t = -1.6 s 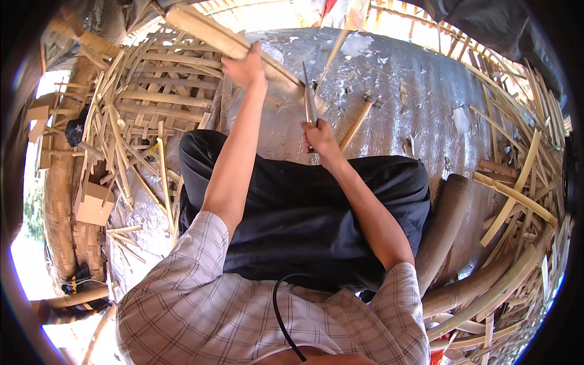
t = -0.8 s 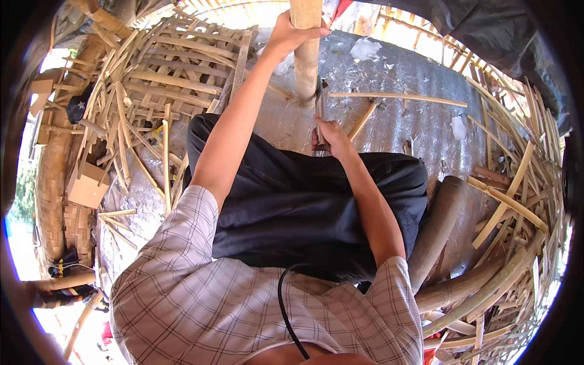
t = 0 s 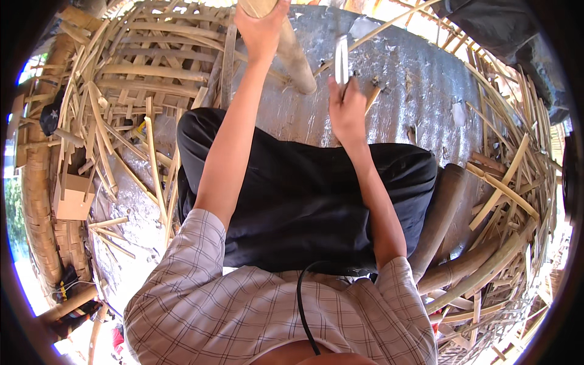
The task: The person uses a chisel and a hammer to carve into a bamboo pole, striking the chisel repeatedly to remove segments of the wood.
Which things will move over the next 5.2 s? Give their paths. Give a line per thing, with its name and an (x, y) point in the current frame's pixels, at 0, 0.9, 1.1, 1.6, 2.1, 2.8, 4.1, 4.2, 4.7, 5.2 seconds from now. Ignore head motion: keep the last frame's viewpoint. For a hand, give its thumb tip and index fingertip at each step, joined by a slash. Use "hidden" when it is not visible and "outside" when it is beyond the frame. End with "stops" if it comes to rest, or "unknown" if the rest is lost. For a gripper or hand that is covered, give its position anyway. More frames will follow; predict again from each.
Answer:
split bamboo pole: (283, 38) (281, 39) (281, 44) (277, 41) (248, 37) (231, 47) (296, 18) (299, 18) (305, 21) (322, 19)
steel-handled chisel: (341, 57) (329, 80) (374, 50) (365, 57) (334, 70) (317, 96) (340, 85) (337, 85) (324, 98) (324, 100)
thin bamboo strip: (374, 34) (352, 33) (346, 41) (378, 48) (417, 59) stops
left hand: (287, 0)/outside outside outside outside (234, 4)/(224, 4) (209, 22)/(203, 23) outside outside outside (294, 29)/(282, 26)
right hand: (330, 85)/(337, 97) (327, 96)/(339, 105) (340, 73)/(350, 80) (334, 82)/(342, 90) (318, 93)/(328, 95) (317, 109)/(326, 111) (338, 115)/(346, 118) (334, 113)/(343, 115) (319, 117)/(331, 122) (315, 118)/(325, 128)

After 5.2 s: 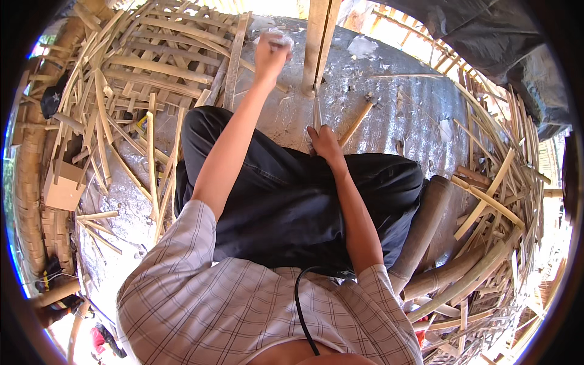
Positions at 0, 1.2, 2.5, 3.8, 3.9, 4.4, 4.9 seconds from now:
split bamboo pole: (320, 35) (269, 38) (298, 31) (310, 43) (311, 47) (311, 46) (315, 51)
steel-handled chisel: (317, 111) (287, 110) (300, 105) stops
wooden-handled hammer: (358, 121) (358, 119) (314, 88) (331, 70) (342, 75) (329, 91) (326, 92)
left hand: (295, 43)/(284, 39) (298, 105)/(291, 116) (307, 107)/(301, 121) (309, 109)/(301, 121) stops
right hand: (308, 127)/(316, 138) (351, 110)/(351, 117) (325, 101)/(331, 100) (328, 100)/(334, 98) (330, 99)/(335, 98) (334, 103)/(339, 99) (330, 110)/(336, 107)

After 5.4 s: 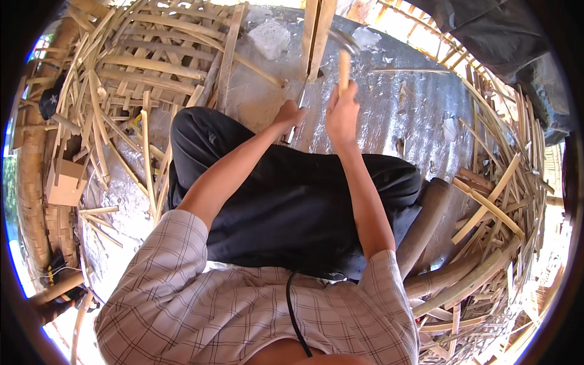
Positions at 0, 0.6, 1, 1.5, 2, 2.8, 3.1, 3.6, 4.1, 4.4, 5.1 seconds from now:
split bamboo pole: (318, 26) (308, 16) (300, 15) (294, 12) outside (437, 84) (443, 95) (427, 98) (400, 98) (401, 99) (400, 103)
steel-handled chisel: (300, 100) (303, 102) (300, 99) (287, 103) (296, 98) (314, 106) (318, 109) (317, 117) (324, 113) (324, 118) (330, 119)
wooden-handled hammer: (344, 69) (332, 77) (331, 74) (342, 101) (362, 127) stops
left hand: (305, 109)/(297, 119) (309, 110)/(301, 116) (306, 108)/(300, 118) (292, 111)/(285, 120) (299, 107)/(289, 110) (312, 119)/(307, 113) (313, 121)/(310, 112) (308, 125)/(310, 113) (322, 126)/(320, 120) (322, 133)/(320, 129) (324, 136)/(318, 131)
right hand: (334, 92)/(340, 88) (329, 106)/(334, 93) (331, 100)/(339, 93) (341, 111)/(346, 109) (352, 81)/(371, 66) (443, 96)/(427, 65) (460, 108)/(444, 78) (465, 109)/(435, 85) (439, 94)/(415, 83) stops

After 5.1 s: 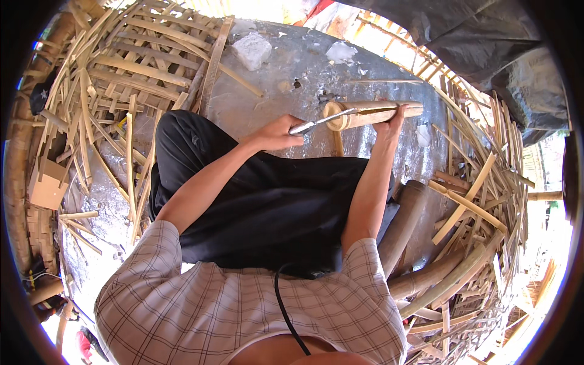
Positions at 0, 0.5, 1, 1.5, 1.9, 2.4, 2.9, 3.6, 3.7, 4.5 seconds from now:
split bamboo pole: (374, 113) (411, 102) (373, 69) (414, 98) (395, 109) (365, 103) (366, 102) (389, 101) (388, 97) (382, 96)
steel-handled chisel: (307, 126) (289, 122) (306, 126) (291, 126) (287, 137) (278, 139) (273, 155) (251, 98) (263, 87) (286, 110)
left hand: (301, 142)/(296, 138) (279, 129)/(274, 123) (286, 134)/(278, 133) (275, 135)/(271, 130) (272, 152)/(273, 142) (269, 153)/(270, 144) (267, 184)/(258, 173) (266, 116)/(256, 116) (278, 102)/(265, 102) (300, 126)/(285, 123)
right hand: (409, 104)/(391, 97) (437, 98)/(423, 91) (348, 67)/(370, 64) (422, 81)/(418, 83) (436, 106)/(417, 92) (410, 95)/(384, 85) (401, 89)/(383, 83) (423, 100)/(397, 86) (420, 97)/(395, 85) (411, 92)/(384, 82)

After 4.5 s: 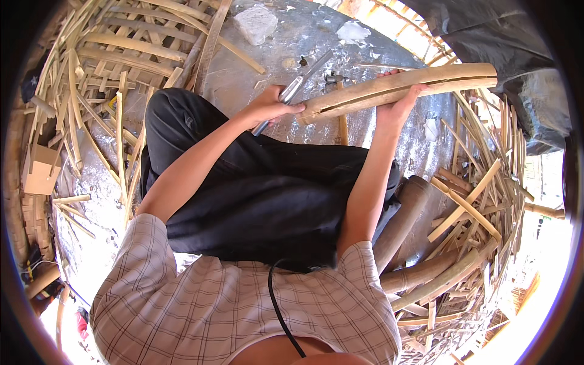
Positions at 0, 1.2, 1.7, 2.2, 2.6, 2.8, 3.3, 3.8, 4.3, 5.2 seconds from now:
split bamboo pole: (398, 87) (376, 63) (375, 60) (382, 60) (393, 51) (389, 42) (359, 30) (335, 34) (370, 32) outside
steel-handled chisel: (291, 90) (259, 78) (260, 78) (263, 78) (270, 73) (276, 60) (290, 37) (308, 34) (344, 50) (301, 29)
left hand: (305, 110)/(289, 105) (278, 88)/(276, 90) (277, 90)/(270, 89) (279, 91)/(277, 93) (284, 87)/(278, 89) (283, 80)/(281, 80) (286, 77)/(278, 92) (318, 69)/(291, 94) (368, 78)/(340, 93) (324, 40)/(320, 51)
right hand: (430, 88)/(401, 72) (429, 85)/(381, 52) (430, 87)/(379, 50) (385, 66)/(385, 49) (362, 65)/(377, 53) (349, 65)/(371, 53) (321, 65)/(357, 54) (308, 66)/(344, 54) (333, 69)/(366, 48) (388, 217)/(416, 172)

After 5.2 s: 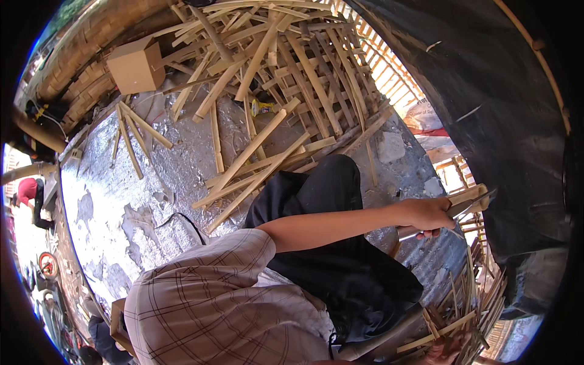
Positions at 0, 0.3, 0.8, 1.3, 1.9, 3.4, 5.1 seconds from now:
split bamboo pole: (458, 203) (465, 201) (465, 225) (474, 228) (472, 227) (473, 223) (482, 219)
steel-handled chisel: (447, 213) (451, 201) (456, 207) (462, 212) (463, 209) (462, 205) (472, 232)
wooden-handled hammer: (395, 248) (395, 248) (395, 248) (395, 248) (395, 248) (394, 225) (512, 250)
left hand: (454, 227)/(445, 224) (452, 214)/(442, 210) (460, 219)/(447, 218) (464, 223)/(451, 224) (464, 220)/(452, 221) (463, 216)/(451, 217) (475, 236)/(465, 246)
right hand: (414, 309)/(437, 291) (464, 296)/(474, 272) (460, 303)/(453, 271) (361, 335)/(328, 316) (324, 319)/(305, 302) (395, 239)/(400, 241) (493, 279)/(485, 286)

